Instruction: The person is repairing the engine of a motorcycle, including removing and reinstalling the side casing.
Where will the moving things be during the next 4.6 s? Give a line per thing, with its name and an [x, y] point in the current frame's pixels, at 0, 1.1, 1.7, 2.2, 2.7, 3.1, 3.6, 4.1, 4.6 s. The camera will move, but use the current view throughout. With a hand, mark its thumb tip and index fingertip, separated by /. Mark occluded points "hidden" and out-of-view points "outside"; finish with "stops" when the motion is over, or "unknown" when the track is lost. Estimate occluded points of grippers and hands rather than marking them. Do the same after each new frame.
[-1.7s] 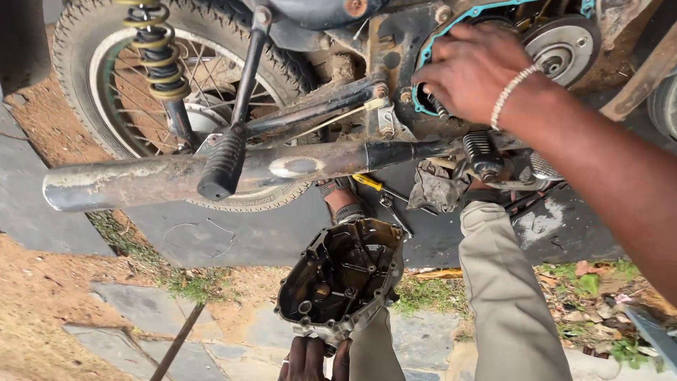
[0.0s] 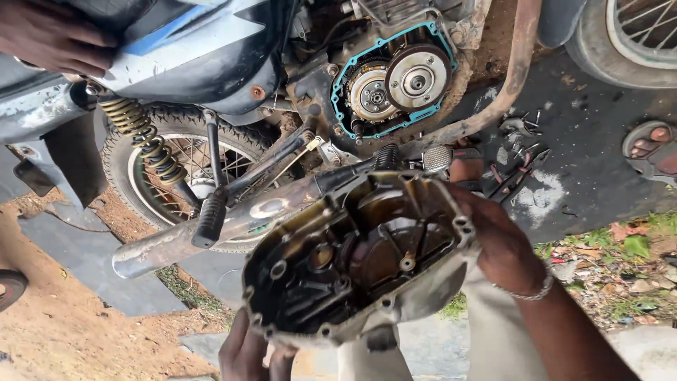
silver engine side casing: [358, 259] [388, 97] [379, 100] [385, 92] [391, 96] [379, 103] [369, 112] [376, 106] [383, 100]
left hand: [295, 316]/[280, 275] [322, 122]/[328, 155] [315, 122]/[327, 143] [303, 140]/[325, 164] [300, 136]/[319, 162] [304, 133]/[321, 160] [311, 131]/[323, 159] [314, 127]/[323, 155] [315, 128]/[327, 153]
right hand: [461, 207]/[420, 186] [433, 43]/[449, 72] [413, 33]/[439, 83] [447, 23]/[472, 51] [463, 32]/[488, 65] [438, 52]/[460, 80] [401, 55]/[430, 99] [407, 122]/[434, 70] [413, 111]/[450, 55]

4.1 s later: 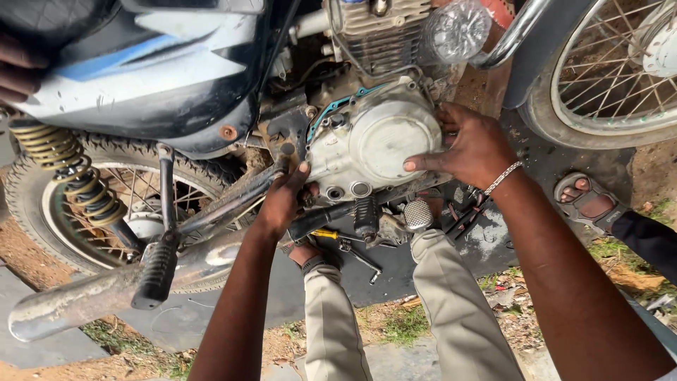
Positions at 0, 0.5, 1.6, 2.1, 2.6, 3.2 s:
silver engine side casing: [372, 146] [380, 140] [386, 129] [389, 125] [383, 117] [383, 117]
left hand: [303, 163]/[313, 191] [305, 164]/[317, 189] [311, 158]/[321, 179] [334, 180]/[326, 177] [340, 184]/[315, 170] [326, 182]/[307, 164]
right hand: [408, 168]/[433, 113] [416, 159]/[449, 100] [434, 142]/[451, 97] [439, 134]/[451, 90] [430, 134]/[444, 91] [427, 133]/[436, 90]

